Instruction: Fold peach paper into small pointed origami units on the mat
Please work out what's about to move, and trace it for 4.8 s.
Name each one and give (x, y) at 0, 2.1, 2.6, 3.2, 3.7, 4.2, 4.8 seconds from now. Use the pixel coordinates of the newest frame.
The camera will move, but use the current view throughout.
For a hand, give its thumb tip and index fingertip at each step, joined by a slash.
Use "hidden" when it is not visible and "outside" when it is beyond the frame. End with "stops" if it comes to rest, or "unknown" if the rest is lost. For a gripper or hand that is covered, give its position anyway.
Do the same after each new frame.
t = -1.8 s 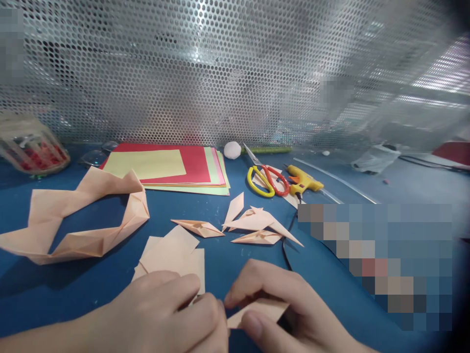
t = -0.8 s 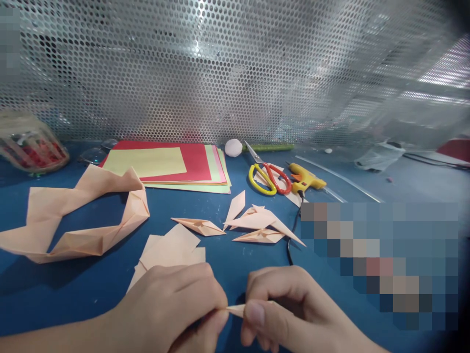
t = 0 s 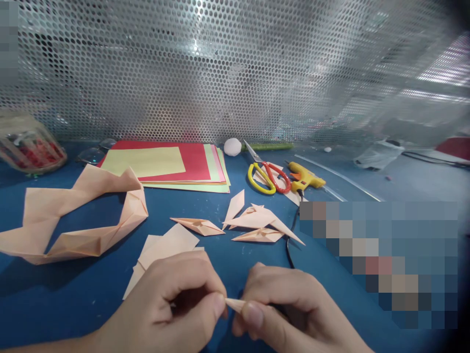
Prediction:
pointed peach origami unit: (241, 307) (237, 336) (232, 251) (241, 253) (237, 255) (243, 245) (235, 260)
small peach paper square: (170, 246) (170, 246) (170, 246) (170, 246) (181, 247) (184, 249) (182, 253)
pointed peach origami unit: (259, 235) (259, 235) (252, 232) (251, 217) (255, 218) stops
left hand: (208, 294)/(219, 327) (209, 321)/(214, 321) (205, 298)/(219, 263) (207, 301)/(205, 253) (210, 300)/(205, 255) (209, 298)/(208, 254) (208, 292)/(210, 278)
right hand: (235, 302)/(226, 339) (254, 333)/(231, 318) (247, 275)/(232, 250) (250, 247)/(236, 228) (254, 254)/(239, 257) (272, 247)/(252, 266) (252, 260)/(236, 272)

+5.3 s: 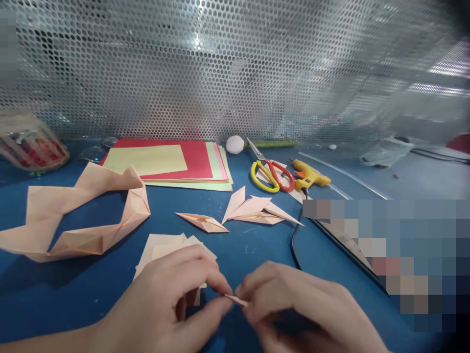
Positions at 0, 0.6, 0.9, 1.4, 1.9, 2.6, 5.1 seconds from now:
pointed peach origami unit: (241, 302) (248, 312) (242, 317) (258, 253) stops
small peach paper square: (189, 252) (189, 252) (189, 252) (197, 265) (192, 270) (208, 267) (228, 304)
left hand: (223, 292)/(228, 306) (217, 288)/(225, 309) (215, 298)/(226, 329) (204, 275)/(212, 234) (196, 265)/(201, 256) (200, 276)/(205, 285) unknown
right hand: (256, 304)/(244, 321) (237, 295)/(231, 301) (234, 333)/(225, 321) (254, 252)/(242, 256) (253, 257)/(236, 261) (248, 286)/(234, 275) (259, 293)/(238, 309)

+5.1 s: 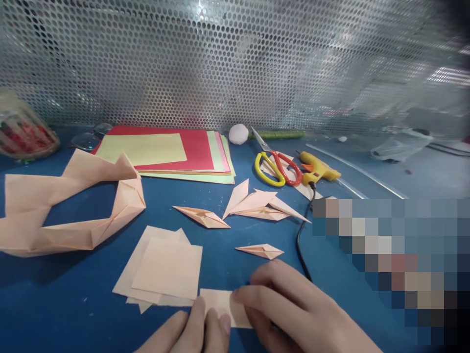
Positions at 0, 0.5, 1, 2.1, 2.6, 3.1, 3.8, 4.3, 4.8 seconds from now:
small peach paper square: (226, 307) (227, 307) (229, 307) (229, 309) (231, 303) (226, 309) (232, 341) outside outside

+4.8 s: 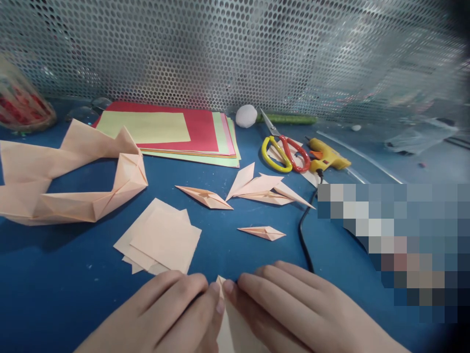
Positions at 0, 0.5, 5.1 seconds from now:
small peach paper square: (234, 322) (231, 327) (249, 285)
left hand: (200, 315)/(223, 306) (199, 309)/(220, 307) (210, 302)/(229, 301)
right hand: (249, 292)/(237, 312) (258, 292)/(233, 303) unknown

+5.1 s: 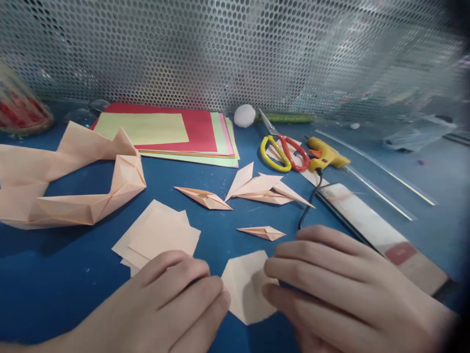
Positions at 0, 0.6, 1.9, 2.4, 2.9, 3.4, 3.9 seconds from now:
left hand: (209, 305)/(229, 303) (209, 315)/(228, 312) unknown

